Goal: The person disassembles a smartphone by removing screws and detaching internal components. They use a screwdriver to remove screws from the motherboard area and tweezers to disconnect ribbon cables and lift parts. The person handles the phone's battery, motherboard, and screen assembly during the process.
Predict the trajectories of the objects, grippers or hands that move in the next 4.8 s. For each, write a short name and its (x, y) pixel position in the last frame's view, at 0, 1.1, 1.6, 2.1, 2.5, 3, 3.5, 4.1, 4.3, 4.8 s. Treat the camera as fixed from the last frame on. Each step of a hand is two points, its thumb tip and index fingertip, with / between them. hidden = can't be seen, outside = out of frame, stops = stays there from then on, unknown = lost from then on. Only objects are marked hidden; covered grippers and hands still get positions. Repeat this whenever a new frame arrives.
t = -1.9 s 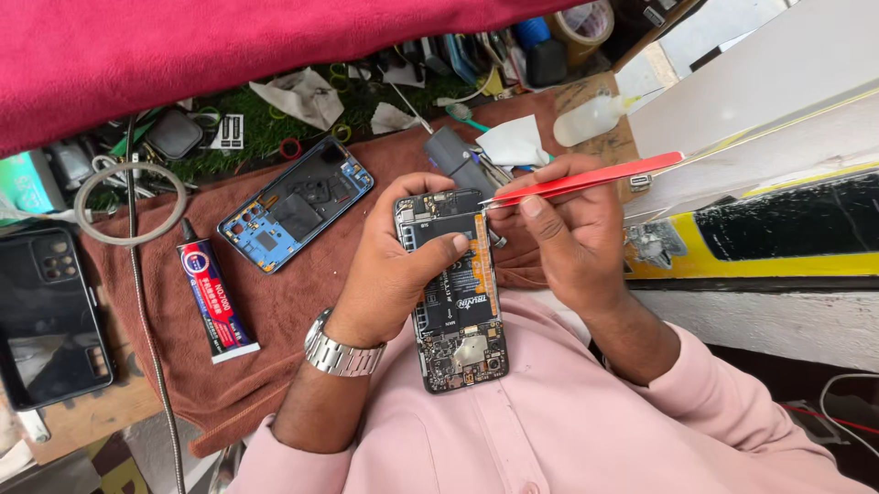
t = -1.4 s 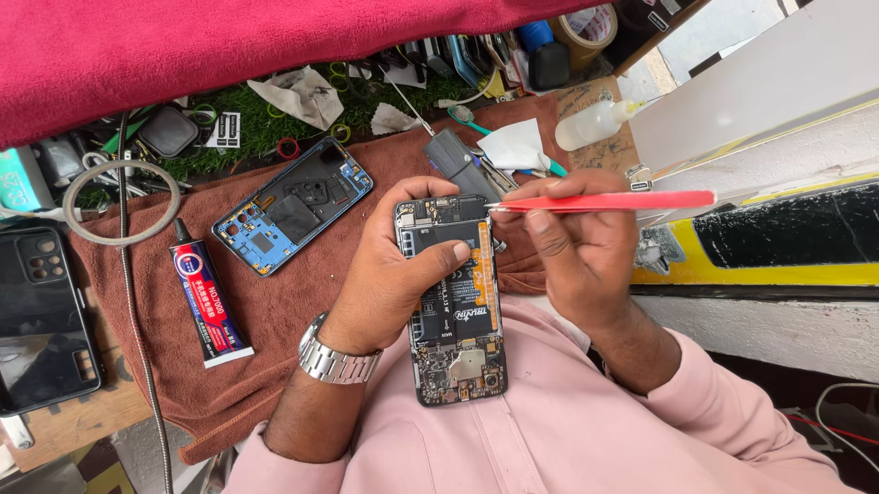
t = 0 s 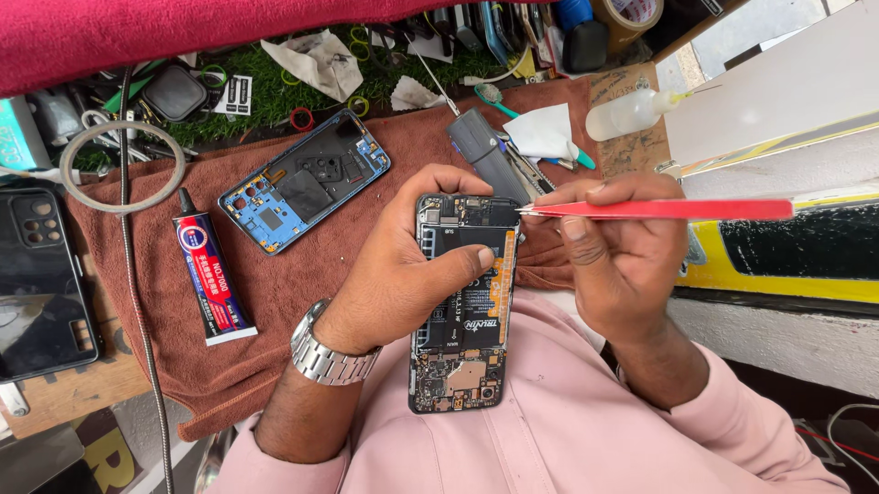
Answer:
opened smartphone: (464, 302) (468, 305) (491, 307) (490, 307) (481, 311) (481, 313) (480, 315) (151, 198) (146, 213) (325, 257)
red tweezers: (659, 210) (664, 222) (642, 244) (621, 257) (642, 240) (612, 279) (678, 218) (653, 199) (589, 229) (458, 268)
small black plastic cover piece: (493, 211) (499, 210) (499, 198) (501, 195) (512, 218) (519, 224) (576, 178) (575, 162) (510, 188) (433, 190)
left hand: (487, 257)/(484, 197) (490, 254)/(484, 191) (494, 240)/(487, 185) (491, 236)/(489, 187) (504, 257)/(502, 202) (505, 264)/(504, 205) (511, 275)/(510, 214) (147, 169)/(112, 105) (148, 192)/(116, 126) (342, 246)/(329, 223)
right hand: (574, 218)/(600, 200) (577, 226)/(609, 209) (569, 231)/(606, 218) (562, 240)/(596, 223) (581, 211)/(587, 171) (530, 237)/(536, 199) (609, 186)/(588, 177) (607, 174)/(580, 176) (513, 197)/(509, 184) (424, 250)/(425, 220)

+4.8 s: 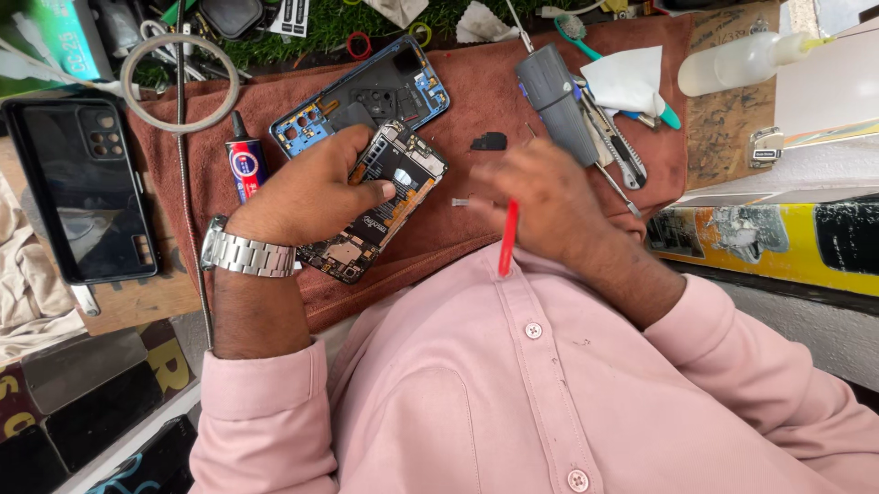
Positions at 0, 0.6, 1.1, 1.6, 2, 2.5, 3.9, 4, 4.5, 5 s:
opened smartphone: (374, 200) (404, 207) (433, 227) (457, 140) (471, 167) (471, 168) (469, 161) (471, 167) (476, 177) (475, 177)
red tweezers: (511, 226) (541, 188) (574, 227) (583, 205) (623, 186) (620, 185) (604, 198) (616, 193) (621, 200) (613, 210)
small clear plastic cap: (467, 203) (499, 116) (537, 128) stops
left hand: (392, 190)/(381, 165) (415, 186)/(429, 161) (419, 126)/(454, 106) (475, 119)/(457, 65) (485, 145)/(474, 50) (488, 149)/(478, 62) (483, 130)/(480, 86) (483, 137)/(486, 78) (487, 144)/(488, 80) (491, 144)/(491, 89)
right hand: (477, 204)/(482, 170) (497, 152)/(496, 120) (508, 209)/(519, 178) (522, 179)/(503, 180) (530, 171)/(510, 174) (531, 174)/(514, 177) (533, 175)/(510, 170) (536, 174)/(512, 175) (535, 186)/(515, 180) (533, 187)/(510, 185)

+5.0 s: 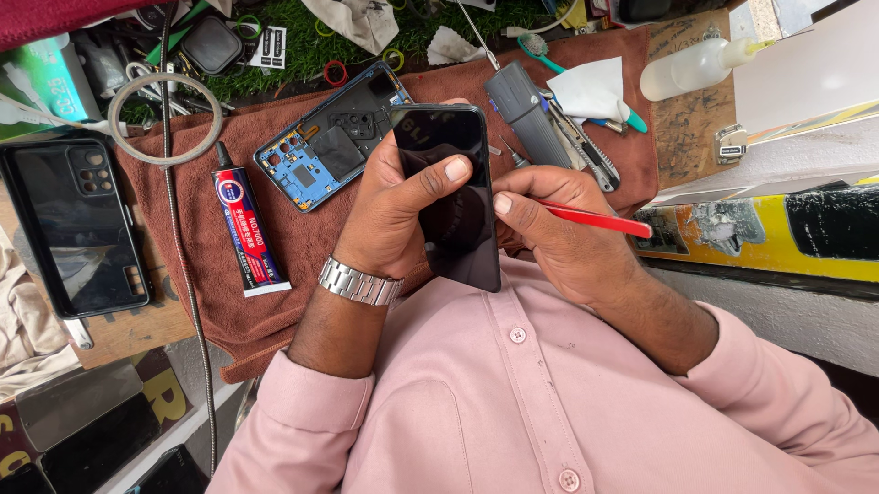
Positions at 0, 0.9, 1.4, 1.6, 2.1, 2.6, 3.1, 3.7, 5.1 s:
opened smartphone: (449, 195) (449, 199) (453, 199) (453, 200) (452, 200) (451, 199) (450, 198) (415, 200) (461, 222)
red tweezers: (582, 217) (580, 221) (584, 221) (582, 221) (580, 220) (577, 220) (576, 219) (579, 243) (531, 206)
left hand: (459, 163)/(458, 111) (460, 166)/(457, 135) (462, 167)/(457, 135) (461, 168)/(457, 134) (462, 167)/(458, 136) (461, 165)/(457, 136) (463, 165)/(459, 137) (371, 122)/(440, 97) (450, 157)/(509, 124)
right hand: (505, 200)/(483, 199) (506, 203)/(482, 203) (509, 202)/(487, 201) (509, 202)/(487, 201) (507, 203)/(484, 201) (507, 200)/(483, 200) (507, 200)/(484, 202) (531, 205)/(489, 196) (499, 201)/(508, 189)

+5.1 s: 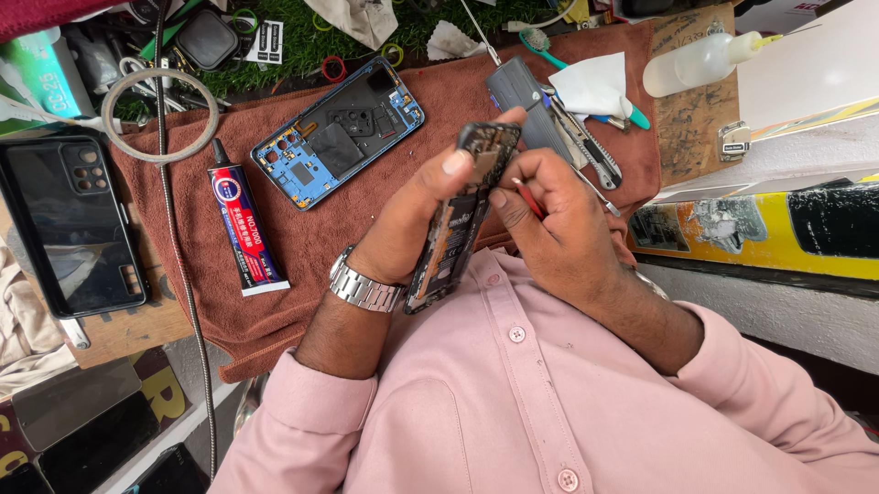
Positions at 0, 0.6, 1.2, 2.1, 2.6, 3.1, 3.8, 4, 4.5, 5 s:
opened smartphone: (459, 217) (360, 156) (371, 158) (393, 170) (386, 169) (382, 168) (376, 164) (378, 166) (386, 167) (395, 174)
red tweezers: (530, 200) (605, 198) (556, 252) (560, 268) (584, 264) (577, 267) (566, 256) (549, 280) (544, 276) (540, 282)
left hand: (448, 151)/(508, 116) (252, 98)/(369, 62) (261, 98)/(373, 64) (303, 103)/(400, 75) (282, 98)/(404, 77) (277, 99)/(392, 73) (265, 108)/(373, 74) (272, 106)/(380, 71) (285, 101)/(390, 72) (306, 99)/(406, 81)
right hand: (498, 195)/(507, 183) (634, 162)/(553, 191) (511, 253)/(508, 221) (509, 270)/(520, 243) (531, 256)/(537, 225) (515, 256)/(529, 238) (499, 254)/(513, 234) (498, 264)/(516, 242) (490, 275)/(505, 255) (482, 287)/(501, 265)

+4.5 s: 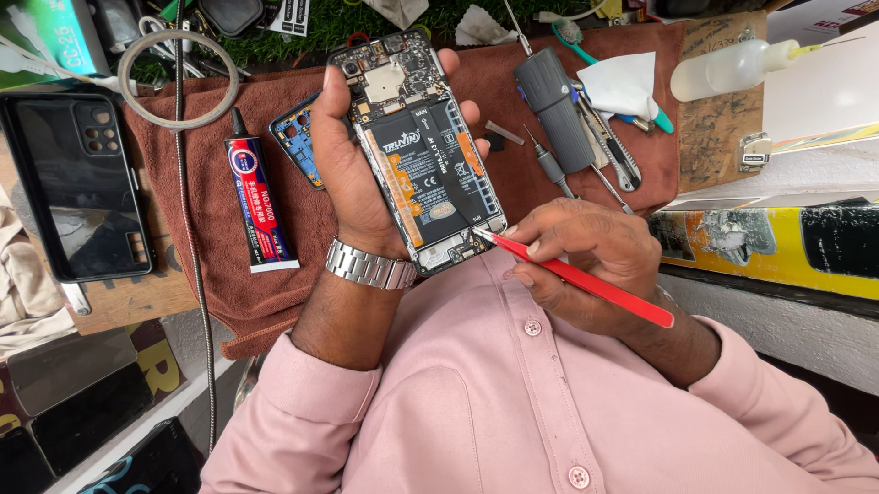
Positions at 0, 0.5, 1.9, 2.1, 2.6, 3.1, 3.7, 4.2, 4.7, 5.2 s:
opened smartphone: (418, 152) (426, 160) (485, 195) (494, 195) (462, 174) (440, 172) (439, 175) (430, 165) (442, 173) (447, 173)
red tweezers: (574, 276) (570, 282) (606, 190) (611, 192) (588, 193) (528, 278) (517, 274) (536, 247) (520, 282) (531, 273)
left hand: (322, 76)/(432, 55) (343, 75)/(447, 65) (446, 112)/(532, 88) (461, 114)/(544, 92) (404, 80)/(487, 79) (391, 79)/(453, 97) (389, 87)/(447, 105) (360, 82)/(442, 91) (395, 85)/(450, 103) (403, 85)/(457, 101)
right hand: (517, 271)/(535, 252) (508, 282)/(531, 262) (544, 167)/(519, 152) (542, 164)/(519, 150) (537, 183)/(542, 163) (488, 267)/(489, 256) (489, 259)/(485, 251) (489, 263)/(501, 232) (480, 281)/(486, 268) (492, 273)/(497, 263)

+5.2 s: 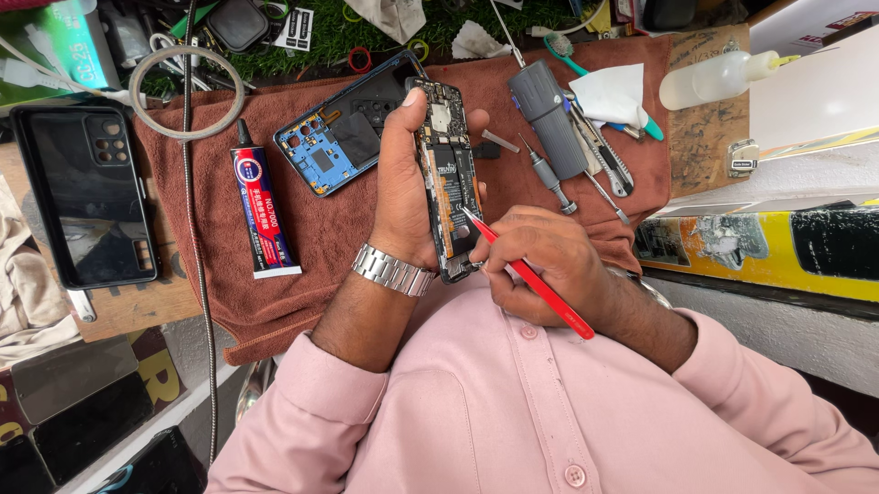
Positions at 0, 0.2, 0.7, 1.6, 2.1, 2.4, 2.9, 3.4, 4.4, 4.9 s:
opened smartphone: (445, 178) (412, 163) (452, 181) (482, 198) (480, 205) stops
red tweezers: (527, 273) (553, 250) (575, 194) (587, 207) (587, 210) (585, 210) (588, 211) (584, 214) stops
left hand: (402, 96)/(454, 111) (348, 83)/(418, 83) (410, 100)/(449, 81) (484, 134)/(478, 115) (484, 140)/(478, 124) (489, 142)/(478, 123) (492, 144)/(480, 127) stops
right hand: (490, 274)/(494, 264) (514, 246)/(523, 232) (537, 174)/(525, 161) (531, 208)/(514, 190) (531, 211)/(517, 199) (530, 212)/(519, 202) (529, 214)/(518, 202) stops

